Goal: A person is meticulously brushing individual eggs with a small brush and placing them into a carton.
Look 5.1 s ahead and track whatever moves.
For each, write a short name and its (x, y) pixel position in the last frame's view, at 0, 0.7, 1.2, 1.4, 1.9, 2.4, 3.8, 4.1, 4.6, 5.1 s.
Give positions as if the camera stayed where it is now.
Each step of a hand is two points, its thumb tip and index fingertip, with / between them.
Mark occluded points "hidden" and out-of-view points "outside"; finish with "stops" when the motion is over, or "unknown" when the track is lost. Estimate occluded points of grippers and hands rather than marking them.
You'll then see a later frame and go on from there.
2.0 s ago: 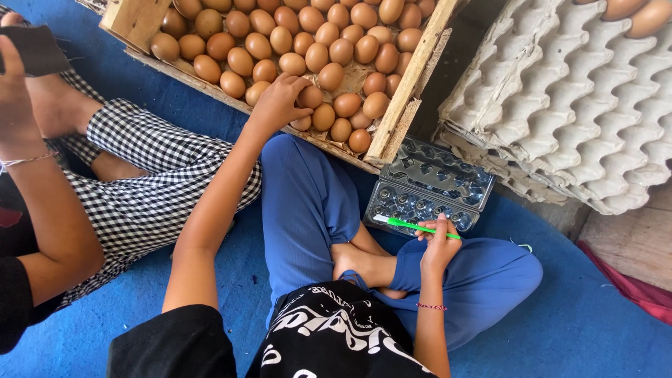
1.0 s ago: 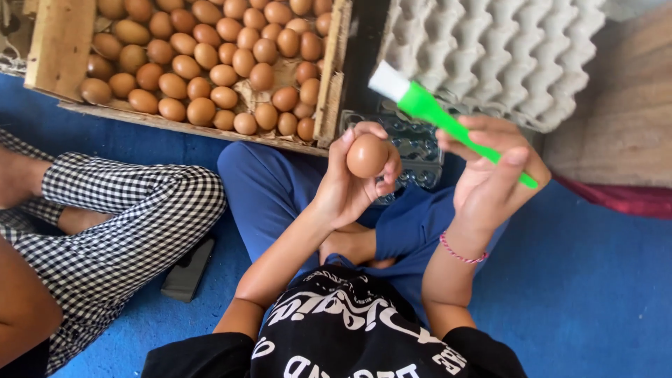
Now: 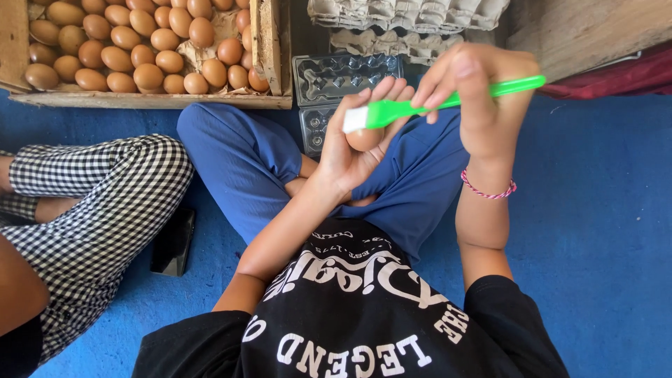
brown egg: (364, 134) (354, 117) (327, 103) (332, 101) (333, 87) (339, 77) (348, 115) (351, 115) (350, 123) (343, 115)
green brush with white bristles: (444, 101) (424, 108) (393, 166) (399, 146) (370, 163) (411, 138) (453, 129) (455, 145) (422, 138) (437, 137)
left hand: (362, 94)/(392, 79) (356, 82)/(365, 48) (318, 76)/(321, 58) (318, 72)/(325, 54) (307, 68)/(328, 57) (320, 89)/(337, 48) (372, 144)/(343, 83) (373, 138)/(347, 85) (370, 134)/(351, 89) (368, 130)/(342, 78)
right hand: (462, 56)/(429, 97) (483, 78)/(436, 110) (457, 189)/(406, 172) (445, 181)/(409, 155) (405, 201)/(373, 175) (456, 155)/(434, 151) (508, 109)/(465, 136) (504, 118)/(459, 142) (427, 106)/(420, 146) (473, 106)/(432, 138)

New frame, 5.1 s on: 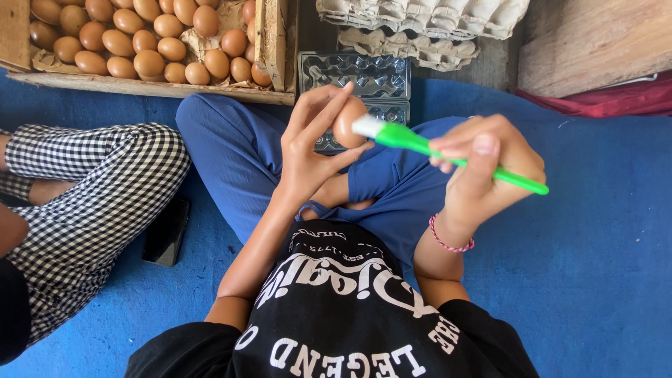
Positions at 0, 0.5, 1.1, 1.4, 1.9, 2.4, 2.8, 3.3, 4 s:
green brush with white bristles: (449, 156) (428, 148) (413, 136) (424, 135) (444, 158) (438, 132) (445, 144) (447, 170) (443, 169)
left hand: (374, 138)/(351, 84) (376, 136)/(355, 89) (375, 148)/(343, 76) (371, 143)/(343, 96) (360, 149)/(351, 94) (368, 161)/(344, 100) (371, 159)/(350, 99) (363, 157)/(353, 97) (366, 161)/(359, 101)
right hand: (491, 129)/(443, 156) (424, 121)/(420, 154) (405, 121)/(405, 137) (429, 112)/(415, 122) (456, 124)/(429, 146) (462, 105)/(435, 115) (463, 115)/(438, 133) (430, 148)/(434, 158) (470, 141)/(436, 154)

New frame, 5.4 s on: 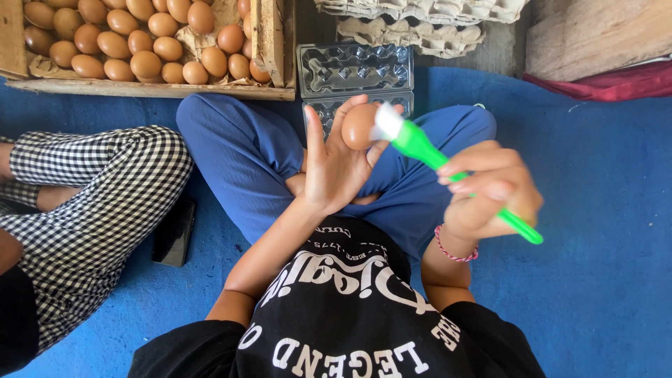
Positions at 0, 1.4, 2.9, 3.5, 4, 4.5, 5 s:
brown egg: (361, 126) (347, 135) (343, 122) (349, 129) (348, 129) (358, 139) (355, 132)
green brush with white bristles: (458, 177) (428, 150) (457, 155) (406, 125) (432, 155) (419, 146) (412, 166)
left hand: (303, 112)/(365, 94) (336, 102)/(343, 99) (354, 157)/(344, 88) (371, 152)/(335, 101) (365, 154)/(350, 99) (379, 168)/(360, 94) (365, 160)/(353, 108)
right hand: (508, 181)/(461, 190) (473, 139)/(432, 147) (511, 163)/(470, 154) (377, 106)/(411, 140) (427, 129)/(427, 145) (396, 137)/(410, 143) (386, 157)/(416, 171)

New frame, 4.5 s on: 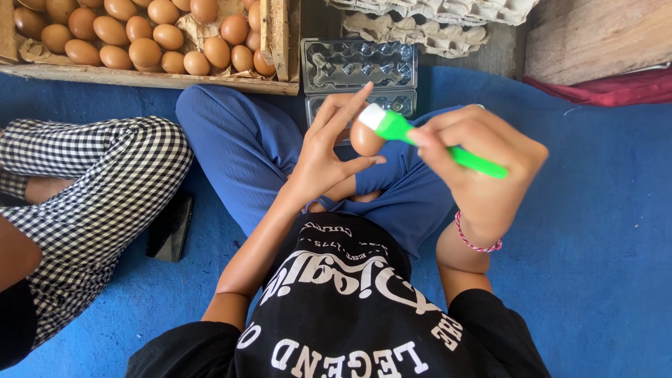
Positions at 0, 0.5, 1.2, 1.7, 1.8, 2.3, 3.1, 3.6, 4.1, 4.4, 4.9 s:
brown egg: (366, 134) (363, 127) (361, 125) (376, 163) (382, 175) (378, 148) (359, 157) (350, 152) (346, 156) (347, 149) (351, 143)
green brush with white bristles: (433, 144) (426, 164) (420, 159) (523, 177) (539, 179) (470, 166) (478, 169) (446, 154) (456, 142) (451, 152) (431, 135)
left hand: (385, 165)/(372, 88) (371, 157)/(363, 102) (363, 155)/(366, 96) (393, 202)/(382, 133) (386, 220)/(388, 142) (358, 117)/(395, 115) (364, 118)/(382, 96) (347, 123)/(368, 78) (341, 140)/(365, 78) (339, 123)/(363, 75) (340, 103)/(368, 68)
right hand: (410, 134)/(425, 140) (399, 153)/(430, 169) (402, 156)/(414, 160) (595, 167)/(569, 166) (650, 178)/(587, 178) (553, 169)/(495, 170) (560, 149)/(497, 170) (499, 126)/(458, 152) (513, 121)/(477, 139) (482, 128)/(459, 153) (368, 161)/(393, 118)

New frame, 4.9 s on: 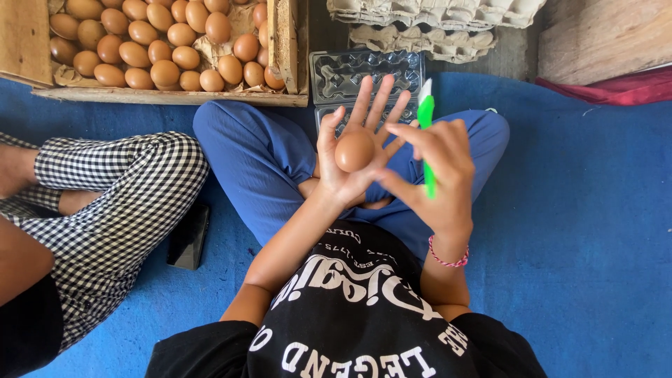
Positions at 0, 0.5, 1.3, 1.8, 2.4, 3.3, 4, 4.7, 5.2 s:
brown egg: (355, 149) (359, 145) (352, 139) (351, 131) (344, 131) (356, 143) (353, 140) (364, 138) (364, 138)
green brush with white bristles: (427, 139) (407, 125) (432, 135) (437, 162) (401, 191) (437, 87) (417, 79) (416, 116) (427, 144)
left hand: (341, 111)/(368, 76) (331, 103)/(374, 69) (342, 98)/(375, 70) (339, 89)/(365, 62) (331, 91)/(349, 75) (350, 102)/(391, 90) (347, 99)/(385, 83) (357, 101)/(390, 87) (362, 100)/(392, 81)
right hand: (366, 166)/(388, 123) (349, 168)/(367, 126) (436, 148)/(410, 127) (425, 181)/(423, 168) (383, 218)/(391, 198) (448, 30)/(423, 89) (425, 19)/(411, 72) (409, 96)/(405, 118) (438, 143)/(406, 154)

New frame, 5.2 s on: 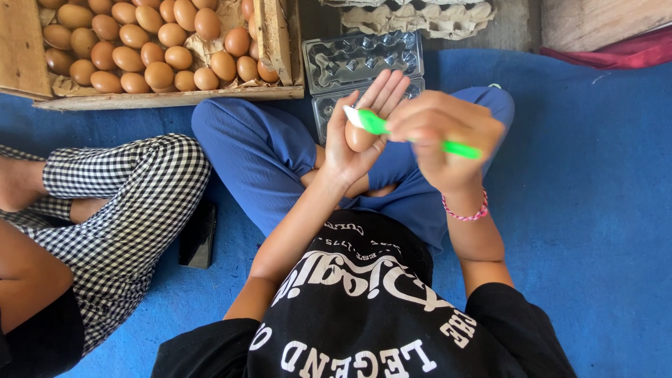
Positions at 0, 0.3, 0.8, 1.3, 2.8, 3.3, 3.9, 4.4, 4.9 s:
green brush with white bristles: (413, 134) (448, 161) (446, 180) (442, 198) (442, 167) (444, 137) (405, 125) (477, 147) (417, 135)
right hand: (419, 134)/(395, 146) (487, 168)/(439, 164) (499, 215)/(440, 186) (487, 211)/(432, 201) (494, 151)/(435, 172) (460, 117)/(427, 142) (379, 160)/(396, 139) (519, 168)/(464, 150) (389, 166)/(400, 140)

